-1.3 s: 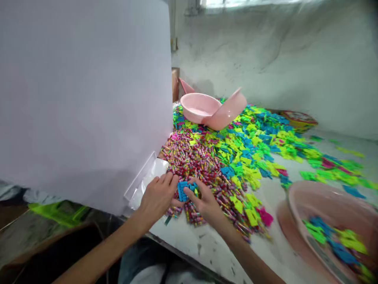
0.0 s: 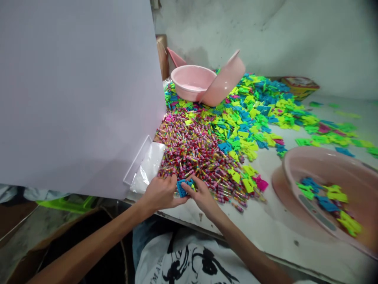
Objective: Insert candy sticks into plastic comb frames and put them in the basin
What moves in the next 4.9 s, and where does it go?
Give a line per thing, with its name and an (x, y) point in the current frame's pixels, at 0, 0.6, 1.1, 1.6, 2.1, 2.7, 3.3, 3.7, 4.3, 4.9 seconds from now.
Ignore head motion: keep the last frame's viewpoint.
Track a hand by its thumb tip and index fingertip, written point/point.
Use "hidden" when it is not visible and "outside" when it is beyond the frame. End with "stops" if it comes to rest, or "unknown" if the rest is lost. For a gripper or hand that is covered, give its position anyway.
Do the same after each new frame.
blue plastic comb frame: (184, 187) (183, 186) (185, 180) (183, 182) (180, 184) (180, 185) (179, 185) (180, 182) (182, 181) (238, 164)
left hand: (187, 195)/(173, 183) (188, 195)/(174, 187) (181, 186)/(180, 183) (179, 191)/(178, 174) (184, 193)/(174, 181) (182, 194)/(171, 183) (180, 194)/(170, 185) (180, 192)/(168, 183) (182, 190)/(173, 189) (189, 163)/(192, 156)
right hand: (182, 183)/(185, 185) (181, 180)/(185, 184) (185, 180)/(184, 177) (186, 179)/(188, 186) (181, 183)/(185, 191) (181, 185)/(186, 193) (179, 185)/(184, 193) (180, 182)/(181, 189) (183, 179)/(185, 188) (232, 159)/(228, 158)

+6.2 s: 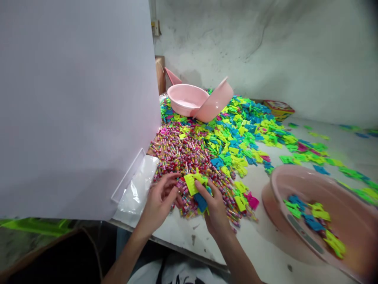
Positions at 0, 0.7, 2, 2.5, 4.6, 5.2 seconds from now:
blue plastic comb frame: (201, 201) (195, 209) (193, 213) (194, 213) (222, 206) hidden
yellow plastic comb frame: (193, 183) (185, 188) (182, 195) (181, 199) (219, 193) (221, 196)
left hand: (179, 186)/(180, 175) (187, 197)/(173, 173) (183, 207)/(172, 188) (180, 210)/(168, 196) (193, 194)/(191, 192) (189, 175)/(190, 172)
right hand: (195, 182)/(196, 178) (187, 190)/(188, 190) (183, 195)/(186, 198) (183, 199)/(185, 200) (212, 190)/(210, 182) (239, 202)/(247, 201)

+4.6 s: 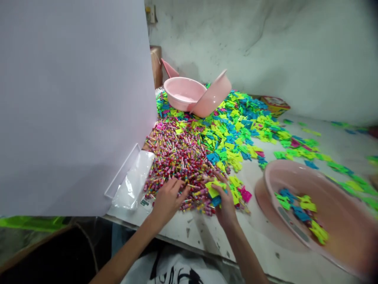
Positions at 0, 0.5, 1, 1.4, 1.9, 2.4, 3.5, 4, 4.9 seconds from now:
yellow plastic comb frame: (214, 188) (216, 191) (218, 195) hidden hidden hidden hidden hidden hidden
yellow plastic comb frame: hidden (239, 197) (204, 185) (189, 190) (188, 190) (189, 191) (183, 195) stops
left hand: (188, 189)/(186, 187) (184, 171)/(186, 168) (204, 198)/(193, 186) (195, 202)/(179, 186) (193, 201)/(176, 186) (193, 202)/(178, 188) (186, 206)/(173, 191) (186, 206)/(173, 189) (186, 210)/(173, 190)
right hand: (207, 185)/(205, 178) (233, 196)/(240, 195) (210, 184)/(210, 182) (199, 187)/(198, 190) (198, 187)/(198, 191) (199, 188)/(199, 192) (192, 189)/(193, 197) (191, 189)/(193, 195) (190, 193)/(191, 199)

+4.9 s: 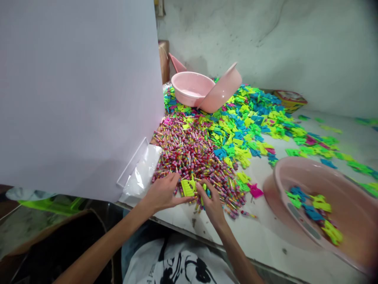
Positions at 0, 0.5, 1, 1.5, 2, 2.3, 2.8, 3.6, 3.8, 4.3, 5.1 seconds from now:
yellow plastic comb frame: (188, 187) (187, 187) (188, 187) (188, 187) (188, 188) (189, 188) (186, 186) (210, 188) (224, 181) (220, 176) (212, 165)
blue plastic comb frame: (220, 154) (220, 154) (220, 154) (220, 154) (220, 154) (220, 154) (220, 154) (220, 154) (220, 154) (220, 152) (191, 162)
left hand: (193, 200)/(181, 182) (191, 198)/(178, 183) (192, 198)/(179, 183) (190, 196)/(179, 185) (191, 199)/(179, 187) (191, 198)/(179, 189) (188, 196)/(178, 188) (194, 183)/(193, 186) (177, 158)/(179, 154) (171, 150)/(172, 150) (185, 158)/(184, 161)
right hand: (198, 184)/(198, 191) (196, 182)/(196, 188) (198, 182)/(197, 190) (197, 183)/(198, 190) (198, 183)/(197, 191) (198, 182)/(198, 190) (196, 182)/(196, 187) (209, 177)/(210, 173) (220, 169)/(220, 169) (222, 156)/(225, 150) (201, 163)/(199, 156)

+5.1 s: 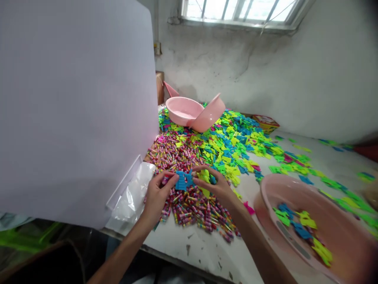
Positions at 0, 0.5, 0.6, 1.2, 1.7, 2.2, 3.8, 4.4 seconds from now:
yellow plastic comb frame: (204, 183) (200, 198) (200, 198) (196, 203) (197, 207) (193, 211) hidden hidden
blue plastic comb frame: (184, 181) (189, 186) (190, 187) (187, 191) (187, 193) (184, 196) hidden hidden
blue plastic comb frame: hidden hidden hidden hidden hidden hidden (215, 169) (206, 183)
left hand: (179, 176)/(177, 179) (172, 183)/(177, 185) (174, 186)/(177, 181) (181, 195)/(177, 187) (191, 206)/(178, 185) (187, 207)/(178, 203) (169, 173)/(171, 177) (202, 184)/(202, 183)
right hand: (194, 181)/(192, 174) (193, 181)/(192, 178) (195, 180)/(195, 178) (193, 185)/(194, 185) (192, 188)/(194, 189) (192, 192)/(189, 192) (216, 169)/(216, 164) (211, 177)/(210, 176)

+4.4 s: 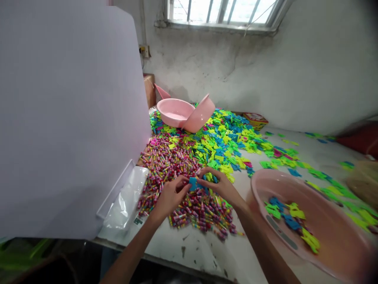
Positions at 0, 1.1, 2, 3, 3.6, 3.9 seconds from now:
blue plastic comb frame: (196, 184) (172, 197) (170, 200) (172, 205) (168, 215) (167, 216)
left hand: (191, 185)/(192, 184) (167, 197)/(165, 202) (162, 202)/(161, 195) (162, 204)/(166, 201) (173, 229)/(161, 211) (172, 231)/(163, 210)
right hand: (199, 178)/(199, 177) (178, 192)/(179, 188) (175, 195)/(176, 192) (180, 202)/(182, 200) (173, 213)/(175, 210) (173, 214)/(175, 213)

